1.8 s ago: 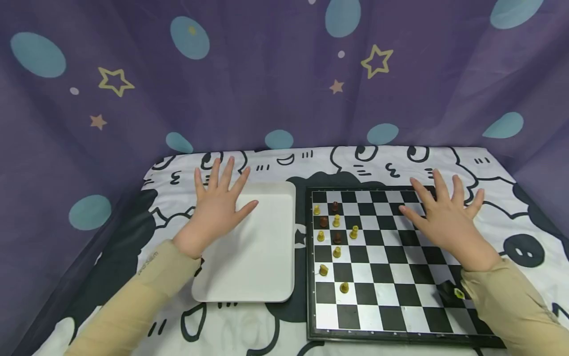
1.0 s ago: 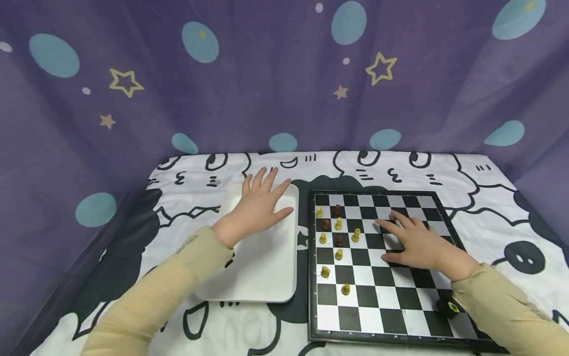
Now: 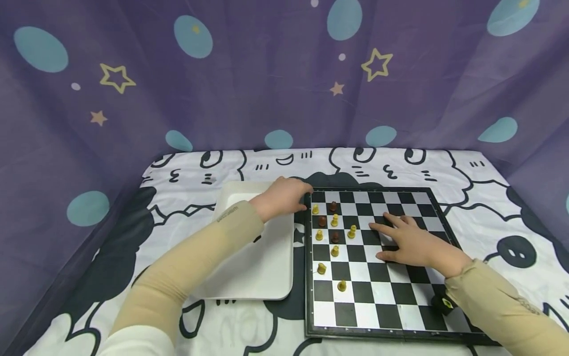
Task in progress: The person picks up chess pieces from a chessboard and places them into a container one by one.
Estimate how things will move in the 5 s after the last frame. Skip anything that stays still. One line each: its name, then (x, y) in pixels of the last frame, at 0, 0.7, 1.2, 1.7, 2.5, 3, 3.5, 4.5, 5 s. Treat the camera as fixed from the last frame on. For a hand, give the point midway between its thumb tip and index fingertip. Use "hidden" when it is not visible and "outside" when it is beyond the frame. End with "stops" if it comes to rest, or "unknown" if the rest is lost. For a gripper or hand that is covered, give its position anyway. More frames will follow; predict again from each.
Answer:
small yellow chess pawn: (316, 210) (316, 210) (317, 209) (316, 209) (315, 206) (310, 197) (295, 195) (276, 201) (280, 205)
left hand: (303, 201) (314, 207) (315, 209) (313, 211) (311, 207) (306, 199) (291, 198) (271, 204) (274, 207)

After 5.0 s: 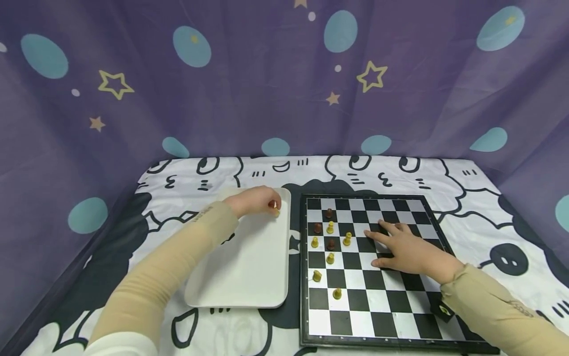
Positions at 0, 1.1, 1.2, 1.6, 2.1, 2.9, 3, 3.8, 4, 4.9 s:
left hand: (271, 213) (273, 212) (274, 212) (272, 210) (272, 207) (288, 208) (291, 210) (315, 221) (316, 222) (316, 228)

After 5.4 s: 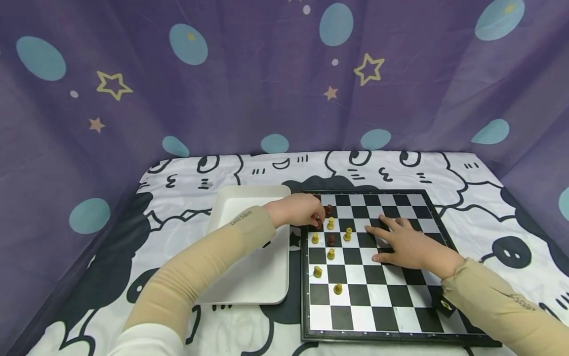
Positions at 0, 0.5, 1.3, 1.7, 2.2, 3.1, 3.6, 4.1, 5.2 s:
dark brown chess piece: (318, 224) (319, 225) (318, 224) (319, 216) (315, 214) (298, 211) (283, 212) (277, 220) (276, 224)
left hand: (314, 225) (313, 226) (313, 225) (314, 215) (310, 215) (292, 214) (278, 215) (270, 220) (268, 225)

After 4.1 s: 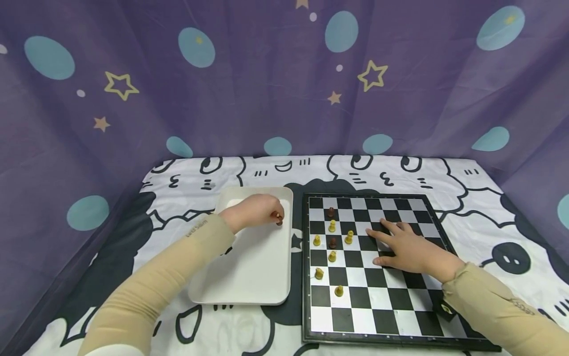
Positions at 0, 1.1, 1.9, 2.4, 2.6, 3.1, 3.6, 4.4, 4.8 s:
left hand: (273, 221) (271, 226) (270, 222) (270, 219) (270, 219) (279, 222) (291, 222) (309, 228) (312, 234)

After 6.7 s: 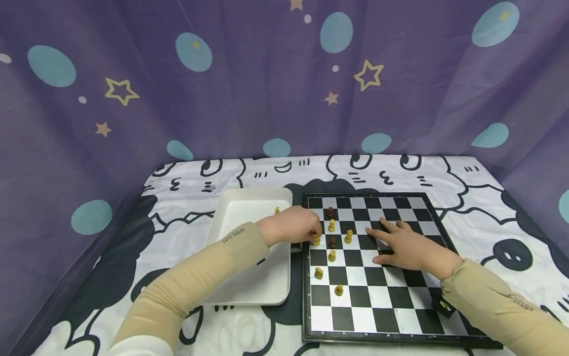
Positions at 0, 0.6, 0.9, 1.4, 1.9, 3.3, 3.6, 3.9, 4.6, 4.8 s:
yellow chess piece: (317, 240) (317, 238) (316, 233) (310, 227) (296, 222) (279, 236) stops
left hand: (309, 241) (310, 239) (307, 234) (301, 229) (288, 224) (270, 236) stops

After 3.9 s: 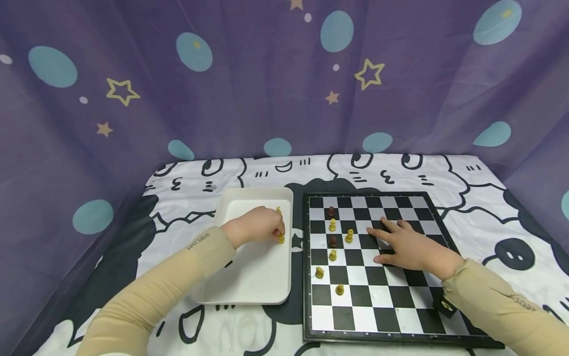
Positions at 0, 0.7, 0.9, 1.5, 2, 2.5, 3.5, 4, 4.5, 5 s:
left hand: (272, 239) (270, 239) (268, 238) (274, 231) (289, 231) (301, 235) (320, 262) (315, 264) (313, 273) (315, 276)

